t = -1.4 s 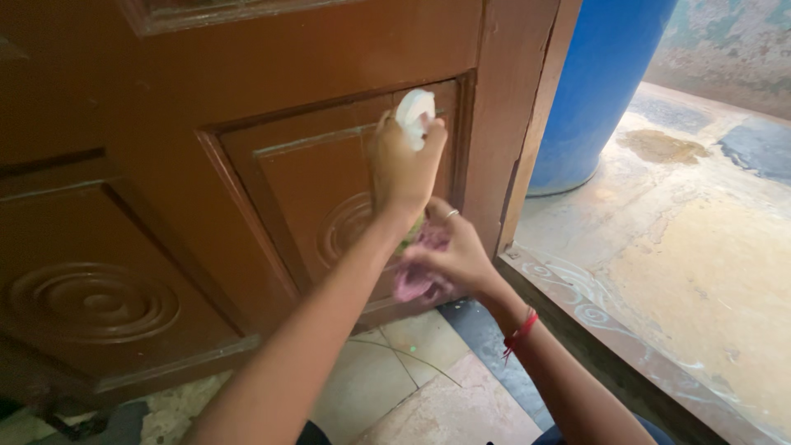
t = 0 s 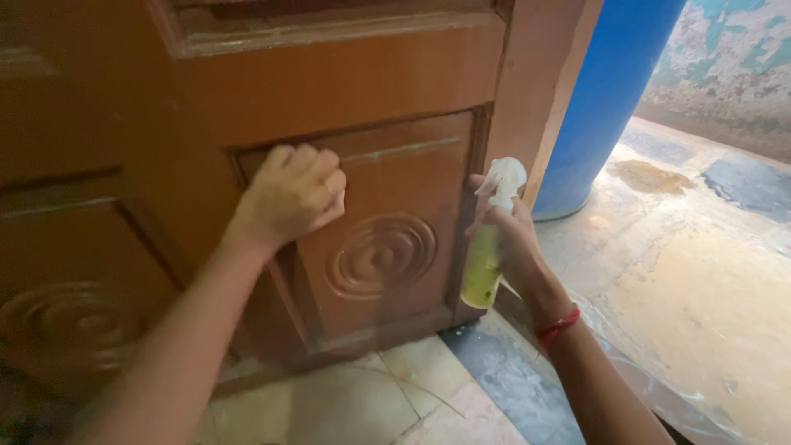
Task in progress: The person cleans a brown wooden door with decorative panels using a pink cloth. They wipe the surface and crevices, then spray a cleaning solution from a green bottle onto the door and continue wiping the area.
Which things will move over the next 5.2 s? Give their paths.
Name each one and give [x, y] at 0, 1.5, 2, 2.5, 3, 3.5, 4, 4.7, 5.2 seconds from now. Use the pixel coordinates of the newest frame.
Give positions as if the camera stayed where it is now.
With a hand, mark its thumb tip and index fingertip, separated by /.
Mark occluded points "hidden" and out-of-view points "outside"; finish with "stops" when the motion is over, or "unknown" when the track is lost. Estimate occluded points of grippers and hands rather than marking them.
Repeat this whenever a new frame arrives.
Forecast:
spray bottle with yellow-green liquid: [492, 235] [499, 205] [495, 194] [484, 174] [476, 163] [418, 174] [470, 198] [490, 215] [481, 249]
pink patterned cloth: hidden [334, 199] [332, 201] [329, 207] [312, 233] [297, 228] stops
left hand: [340, 188]/[331, 179] [335, 183]/[329, 178] [332, 184]/[326, 179] [322, 186]/[321, 183] [315, 226]/[302, 191] [310, 219]/[277, 173] [298, 217]/[270, 174] [296, 216]/[269, 175] [292, 220]/[265, 174]
right hand: [486, 217]/[472, 184] [486, 175]/[472, 150] [462, 165]/[484, 158] [439, 178]/[438, 134] [430, 165]/[431, 128] [374, 177]/[372, 141] [440, 159]/[450, 154] [462, 178]/[464, 177] [453, 211]/[468, 212]

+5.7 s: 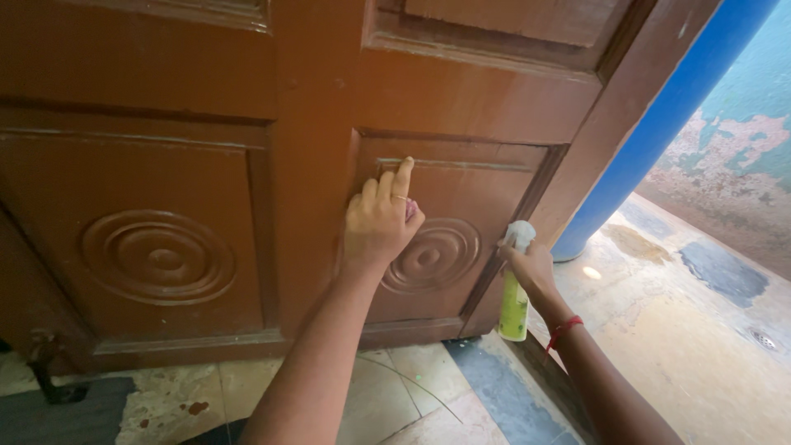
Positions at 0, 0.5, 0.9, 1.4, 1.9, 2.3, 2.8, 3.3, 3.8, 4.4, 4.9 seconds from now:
spray bottle with yellow-green liquid: [515, 284] [509, 299] [503, 313] [496, 331] [496, 323] [410, 258] [381, 253] [375, 303] [374, 347] [392, 356] [416, 350]
pink patterned cloth: [410, 209] [411, 209] [412, 208] [413, 207] [406, 213] [342, 183] [338, 193] [335, 202] [362, 216] [391, 230] [398, 214]
left hand: [405, 200]/[405, 157] [407, 201]/[407, 158] [407, 200]/[408, 156] [412, 201]/[408, 156] [402, 206]/[408, 160] [343, 177]/[354, 124] [335, 190]/[344, 139] [332, 192]/[343, 141] [344, 201]/[363, 157] [387, 220]/[398, 172] [395, 207]/[397, 155]
right hand: [503, 247]/[507, 254] [496, 263]/[504, 270] [488, 276]/[497, 283] [480, 297]/[486, 303] [481, 290]/[487, 298] [385, 216]/[394, 217] [360, 205]/[371, 212] [354, 260]/[367, 264] [354, 305]/[366, 308] [367, 342]/[367, 333] [391, 335]/[390, 324]

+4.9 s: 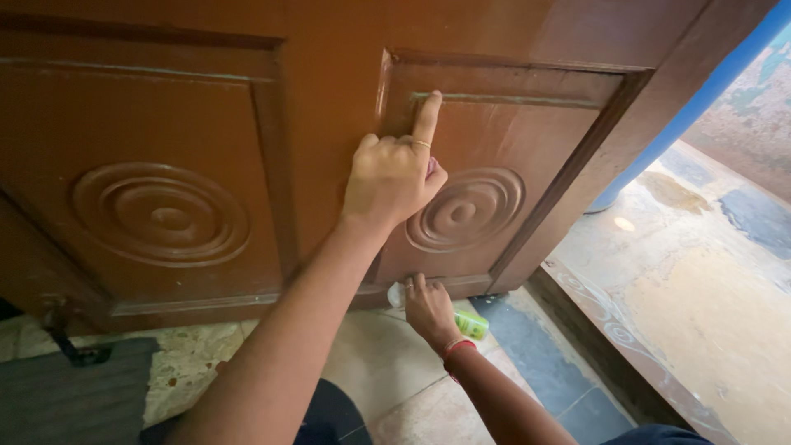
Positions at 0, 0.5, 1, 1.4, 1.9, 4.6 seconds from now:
spray bottle with yellow-green liquid: [439, 311] [482, 311] [516, 311] [513, 316] [498, 300] hidden
pink patterned cloth: [431, 166] [428, 166] [431, 167] [433, 171] [493, 289] [473, 208]
left hand: [426, 157]/[433, 89] [425, 157]/[430, 90] [425, 159]/[435, 90] [432, 167]/[441, 99] [532, 279]/[495, 270] [131, 269]/[99, 236]
right hand: [412, 296]/[411, 285] [453, 292]/[452, 285] [487, 292]/[487, 287] [496, 288]/[500, 284] [479, 280]/[496, 237] [485, 232]/[492, 206]

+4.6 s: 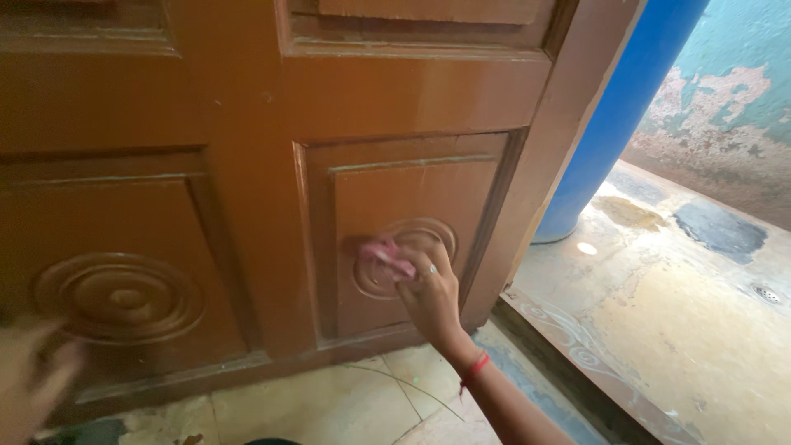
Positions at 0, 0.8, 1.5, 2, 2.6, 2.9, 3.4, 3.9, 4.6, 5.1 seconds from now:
pink patterned cloth: [386, 257] [342, 180] [416, 143] [384, 152] [375, 164] [376, 173] [361, 152] [335, 96] [424, 116] [449, 153]
left hand: [81, 351]/[53, 325] [330, 114]/[341, 69] [331, 114]/[334, 68] [365, 152]/[336, 75] [373, 172]/[335, 74] [367, 175]/[338, 84] [368, 175]/[327, 82] [330, 104]/[317, 74] [307, 100]/[319, 57] [307, 105]/[315, 67]
right hand: [401, 276]/[399, 253] [334, 189]/[343, 158] [422, 148]/[432, 126] [379, 126]/[409, 130] [386, 116]/[400, 148] [382, 116]/[399, 148] [354, 95]/[390, 115] [343, 116]/[346, 71] [433, 103]/[461, 47] [452, 155]/[497, 130]

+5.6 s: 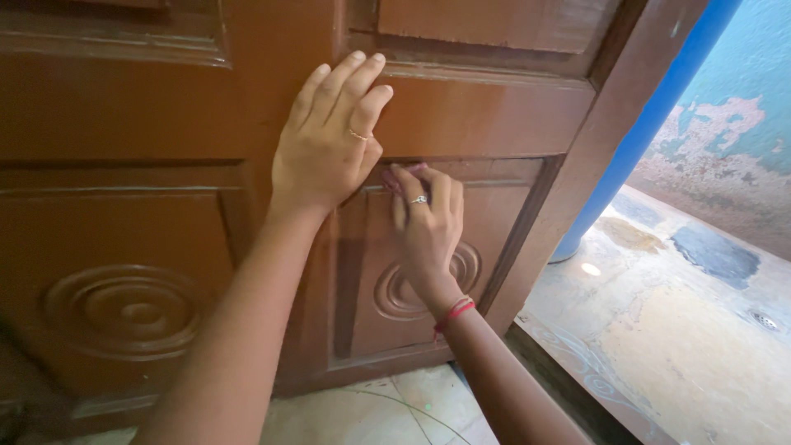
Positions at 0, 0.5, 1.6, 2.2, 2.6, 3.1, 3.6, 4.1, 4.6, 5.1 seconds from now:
pink patterned cloth: [402, 177] [418, 176] [445, 178] [384, 168] [474, 177] [405, 175] [494, 177] [527, 182] [490, 287] [538, 180]
left hand: [364, 127]/[382, 86] [367, 126]/[381, 97] [367, 124]/[376, 98] [369, 123]/[379, 100] [367, 119]/[378, 100] [369, 122]/[378, 98] [367, 121]/[378, 100] [371, 121]/[381, 102] [372, 123]/[381, 102] [368, 124]/[377, 107]
right hand: [397, 190]/[397, 168] [422, 197]/[415, 181] [456, 194]/[455, 179] [363, 206]/[353, 192] [485, 191]/[478, 180] [408, 197]/[404, 180] [496, 192]/[495, 180] [540, 180]/[548, 169] [496, 287]/[502, 283] [553, 174]/[564, 175]

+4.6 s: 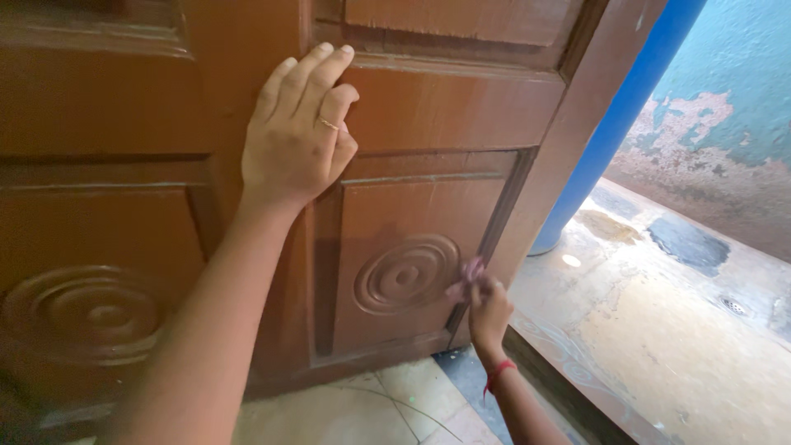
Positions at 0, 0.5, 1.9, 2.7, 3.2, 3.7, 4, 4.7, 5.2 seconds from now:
pink patterned cloth: [470, 279] [511, 171] [476, 278] [494, 171] [364, 183] [382, 166] [387, 178] [350, 194] [342, 281]
left hand: [338, 116]/[347, 94] [335, 116]/[343, 99] [326, 123]/[343, 101] [325, 116]/[337, 100] [324, 117]/[334, 98] [389, 210]/[399, 191] [376, 207]/[391, 176] [337, 211]/[332, 192] [343, 290]/[332, 281]
right hand: [476, 279]/[481, 275] [525, 165]/[536, 165] [482, 276]/[479, 264] [517, 160]/[529, 157] [385, 194]/[377, 175] [417, 211]/[399, 188] [450, 191]/[442, 169] [443, 188]/[435, 180] [439, 188]/[440, 184]

